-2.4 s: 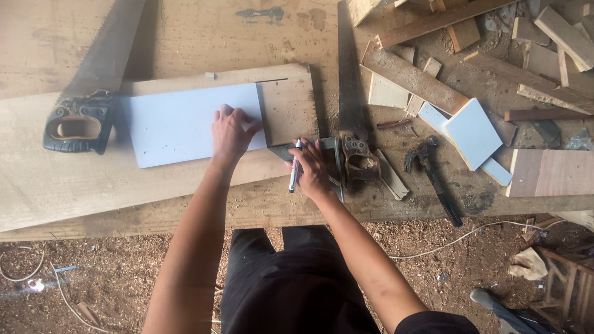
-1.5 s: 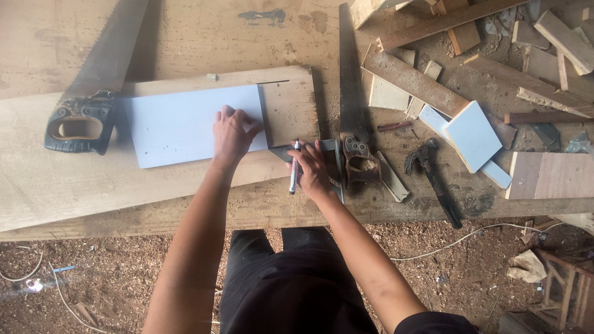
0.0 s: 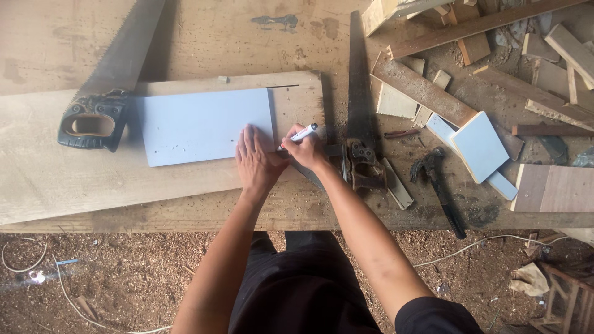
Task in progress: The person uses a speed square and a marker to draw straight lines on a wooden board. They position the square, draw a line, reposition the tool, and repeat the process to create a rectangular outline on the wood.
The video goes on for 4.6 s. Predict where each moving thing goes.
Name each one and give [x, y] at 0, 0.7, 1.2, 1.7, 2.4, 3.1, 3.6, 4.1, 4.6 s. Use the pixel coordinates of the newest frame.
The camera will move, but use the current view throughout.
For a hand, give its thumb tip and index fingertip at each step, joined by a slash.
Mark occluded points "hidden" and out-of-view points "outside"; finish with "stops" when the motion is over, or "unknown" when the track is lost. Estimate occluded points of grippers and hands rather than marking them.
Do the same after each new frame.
white marker pen: [300, 135] [296, 131] [297, 125] [304, 127] [311, 128] [316, 125] [316, 125] [337, 132] [343, 172]
left hand: [291, 164]/[251, 126] [291, 163]/[250, 125] [291, 162]/[251, 125] [290, 162]/[252, 126] [289, 163]/[249, 127] [289, 163]/[250, 127] [289, 162]/[249, 126] [288, 164]/[249, 127] [253, 158]/[233, 139]
right hand: [284, 140]/[288, 141] [279, 139]/[284, 142] [283, 139]/[288, 139] [290, 139]/[295, 139] [301, 138]/[303, 139] [305, 138]/[308, 138] [305, 138]/[308, 139] [323, 127]/[320, 125] [335, 166]/[342, 155]

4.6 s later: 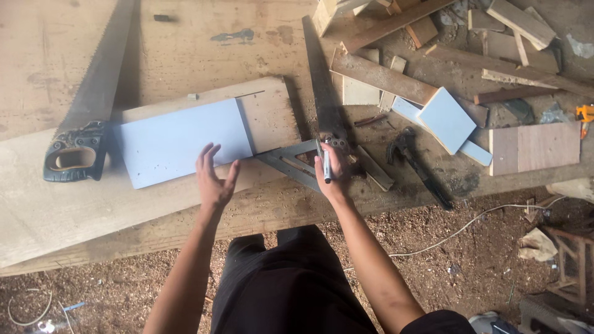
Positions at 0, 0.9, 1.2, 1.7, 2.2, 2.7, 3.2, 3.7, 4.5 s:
metal speed square: [299, 161] [298, 162] [290, 163] [174, 198] [143, 218] [135, 219] [127, 203] [129, 195] [87, 200]
white marker pen: [327, 162] [330, 166] [324, 168] [210, 191] [179, 214] [174, 204] [165, 194] [173, 196] [150, 199]
hand saw with black and yellow handle: [96, 93] [96, 93] [96, 93] [96, 93] [96, 93] [96, 93] [86, 106] [49, 99] outside
left hand: [238, 162]/[217, 146] [272, 190]/[270, 180] [263, 189]/[265, 178] [148, 207]/[157, 209] [116, 210]/[122, 213] [52, 203]/[62, 194] [77, 203]/[60, 182] [68, 185]/[38, 164] [85, 187]/[98, 168]
right hand: [318, 158]/[323, 147] [317, 157]/[319, 146] [308, 158]/[307, 148] [190, 192]/[189, 181] [160, 212]/[165, 197] [160, 200]/[158, 190] [152, 189]/[153, 177] [159, 190]/[162, 179] [142, 189]/[143, 181]

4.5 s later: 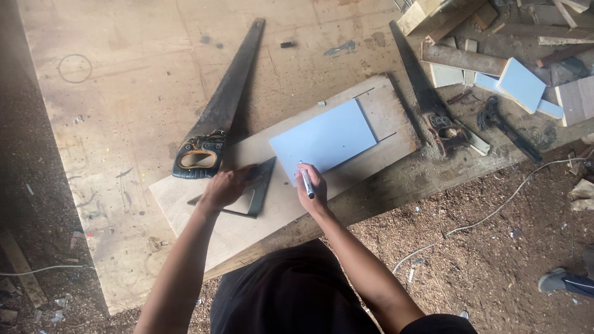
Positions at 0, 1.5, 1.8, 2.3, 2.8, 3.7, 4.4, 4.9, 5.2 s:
metal speed square: [247, 193] [224, 158] [225, 156] [226, 154] [224, 147] [237, 178] stops
white marker pen: [306, 181] [294, 172] [294, 171] [293, 173] [299, 169] [309, 169] stops
left hand: [247, 181]/[252, 165] [233, 186]/[234, 158] [236, 179]/[231, 152] [240, 176]/[234, 155] [236, 168]/[233, 150] [257, 198]/[253, 188] stops
right hand: [299, 174]/[299, 167] [288, 167]/[287, 157] [287, 167]/[287, 156] [287, 167]/[286, 156] [290, 162]/[289, 155] [297, 161]/[293, 155] stops

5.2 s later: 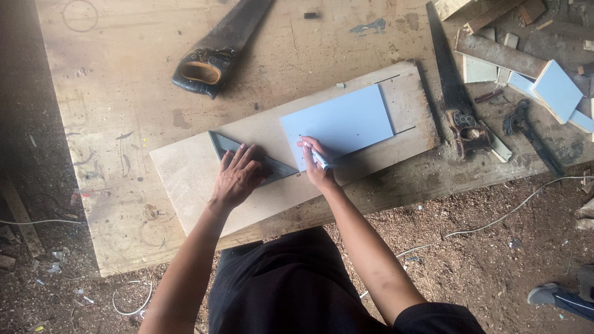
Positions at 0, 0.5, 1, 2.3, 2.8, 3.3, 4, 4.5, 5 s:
white marker pen: [316, 155] [316, 155] [318, 154] [309, 189] [310, 187] [300, 186] [288, 195] [281, 199] [282, 200]
left hand: [265, 180]/[258, 171] [265, 180]/[258, 170] [266, 182]/[264, 158] stops
right hand: [306, 146]/[301, 139] [305, 146]/[301, 139] [308, 145]/[302, 137] [301, 176]/[302, 173] [302, 173]/[303, 172] [295, 174]/[299, 172] [281, 182]/[285, 179] [273, 188]/[276, 183] [273, 187]/[275, 184]

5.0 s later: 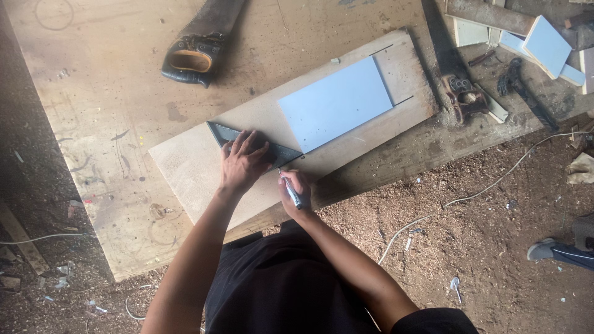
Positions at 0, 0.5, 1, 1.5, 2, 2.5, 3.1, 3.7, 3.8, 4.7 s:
metal speed square: [250, 148] [248, 149] [248, 149] [249, 148] [246, 145] [226, 121] [222, 112] [222, 114] [222, 114] [220, 110]
white marker pen: [291, 190] [290, 191] [290, 191] [304, 186] [309, 179] [301, 154] [296, 130] [292, 101] stops
left hand: [272, 169]/[268, 146] [270, 170]/[266, 146] [270, 169]/[267, 147] [270, 167]/[265, 142] [268, 173]/[258, 135] [246, 143]/[231, 107] [241, 137]/[226, 101] [243, 131]/[224, 100] [243, 131]/[224, 100] [237, 118]/[217, 90]
right hand: [280, 178]/[282, 175] [279, 181]/[282, 175] [279, 181]/[281, 175] [291, 174]/[292, 172] [296, 166]/[297, 163] [289, 139]/[291, 137] [287, 115]/[287, 109] [281, 94]/[281, 81] stops

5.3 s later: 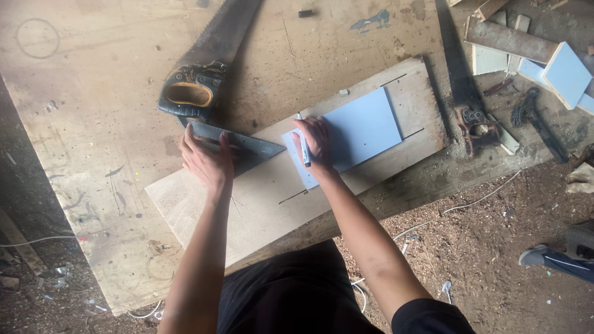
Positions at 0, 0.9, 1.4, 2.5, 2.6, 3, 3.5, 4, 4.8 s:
metal speed square: [232, 148] [226, 137] [227, 142] [222, 135] stops
left hand: [224, 137]/[186, 125] [215, 121]/[174, 104] [212, 127]/[209, 130] [204, 117]/[200, 124] [203, 118]/[199, 124] [202, 118]/[199, 123] stops

